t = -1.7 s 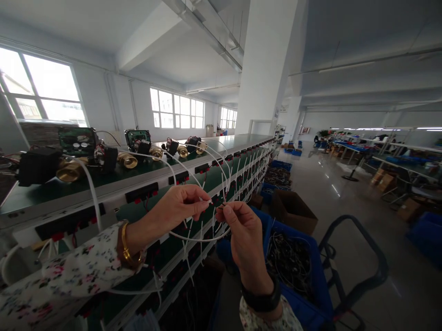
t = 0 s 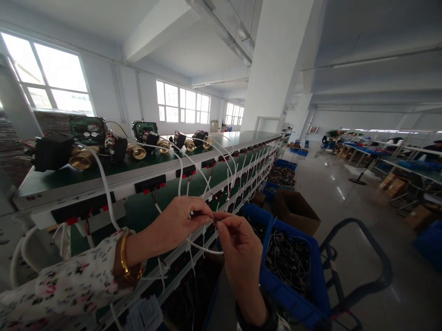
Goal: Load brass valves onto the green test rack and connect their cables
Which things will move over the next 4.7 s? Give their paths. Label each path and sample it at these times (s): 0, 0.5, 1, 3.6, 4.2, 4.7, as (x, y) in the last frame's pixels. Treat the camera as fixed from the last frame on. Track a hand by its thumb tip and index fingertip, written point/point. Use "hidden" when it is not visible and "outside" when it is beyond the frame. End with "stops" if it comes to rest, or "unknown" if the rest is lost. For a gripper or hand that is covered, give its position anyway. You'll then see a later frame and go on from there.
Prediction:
white test lead: (207, 250) (209, 254) (210, 263) (234, 214) (234, 214) hidden
white valve cable: (180, 165) (180, 165) (180, 165) hidden (193, 209) (194, 177)
white test lead: hidden hidden hidden hidden (227, 183) (222, 223)
right hand: (220, 224)/(220, 227) (220, 232)/(219, 236) (224, 230)/(225, 233) (198, 207)/(196, 198) (209, 241)/(198, 236) (224, 217)/(224, 217)

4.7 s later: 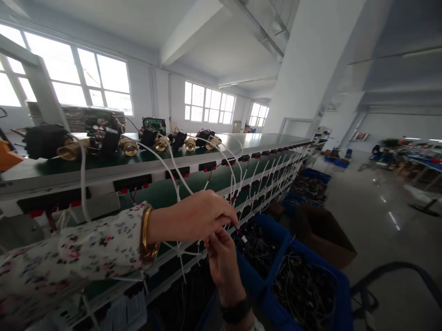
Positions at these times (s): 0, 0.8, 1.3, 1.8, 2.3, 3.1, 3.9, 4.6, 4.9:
white valve cable: (174, 182) (165, 173) stops
white test lead: (197, 245) (194, 246) (199, 221) (212, 213) (187, 243) (178, 250) stops
left hand: (228, 218)/(237, 228) (216, 217)/(218, 215) (211, 209)/(205, 211) (208, 201)/(207, 212) (206, 208)/(203, 215) (193, 207)/(194, 211) (189, 217)/(193, 219) (185, 217)/(189, 219) (185, 219)/(190, 222)
right hand: (211, 232)/(213, 231) (218, 220)/(221, 208) (221, 217)/(217, 211) (230, 213)/(229, 215) (220, 203)/(220, 203) (210, 209)/(210, 212) (199, 219)/(196, 218) (194, 225)/(192, 225) (195, 224)/(191, 224)

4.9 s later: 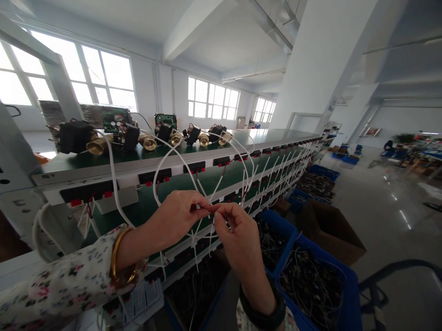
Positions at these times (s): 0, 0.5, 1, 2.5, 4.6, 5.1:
white valve cable: (186, 165) (187, 166) (188, 168) (191, 170) (198, 191) hidden
white test lead: (202, 237) (207, 237) (208, 236) (213, 233) (185, 236) hidden
left hand: (208, 211)/(211, 214) (210, 211)/(214, 215) (208, 213)/(212, 218) (217, 212)/(220, 217) (228, 137)/(229, 139) unknown
right hand: (217, 216)/(214, 216) (220, 215)/(218, 215) (218, 219)/(215, 219) (224, 219)/(220, 220) (248, 221)/(240, 208) unknown

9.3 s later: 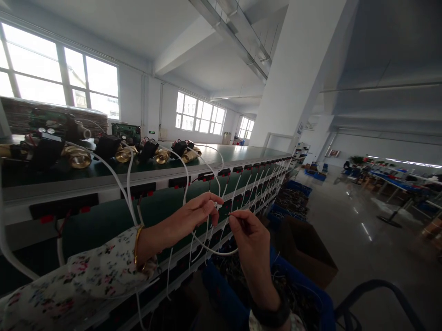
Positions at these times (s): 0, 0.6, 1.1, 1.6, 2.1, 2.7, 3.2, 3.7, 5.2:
white test lead: (213, 251) (213, 260) (213, 262) (211, 265) (209, 269) (208, 269) (206, 270) (206, 267) (205, 266)
left hand: (217, 205)/(223, 210) (214, 225)/(217, 227) (212, 229)/(215, 232) (212, 230)/(214, 232) (214, 229)/(216, 232) (213, 228)/(215, 232) (211, 230)/(214, 232) (212, 230)/(213, 239) (216, 228)/(220, 232)
right hand: (231, 218)/(229, 218) (224, 227)/(221, 231) (220, 231)/(217, 234) (220, 234)/(217, 236) (220, 234)/(218, 238) (219, 233)/(214, 234) (219, 234)/(214, 233) (218, 239)/(214, 240) (225, 233)/(220, 234)

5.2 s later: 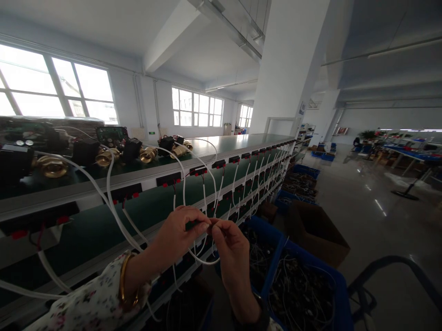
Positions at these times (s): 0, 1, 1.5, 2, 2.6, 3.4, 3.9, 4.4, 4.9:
brass valve with black actuator: (173, 147) (173, 147) (173, 147) (171, 149) (172, 148) (165, 146) stops
white valve cable: (183, 175) (185, 177) (192, 186) (192, 186) (192, 186) (192, 186) (183, 177) (196, 176) (207, 161)
white test lead: (204, 261) (203, 259) (186, 241) (186, 241) (186, 241) (186, 241) hidden hidden hidden
left hand: (206, 224)/(211, 228) (204, 224)/(207, 230) (158, 154)/(155, 146) (157, 150)/(166, 142) (187, 156)/(188, 157) (196, 161)/(195, 166) (212, 209)/(211, 217) (237, 214)/(232, 222) (252, 171)/(247, 179)
right hand: (215, 229)/(211, 230) (207, 233)/(206, 236) (209, 195)/(216, 192) (216, 180)/(211, 186) (209, 161)/(209, 166) (211, 181)/(210, 185) (232, 196)/(232, 201) (232, 230)/(219, 234) (277, 248)/(273, 253)

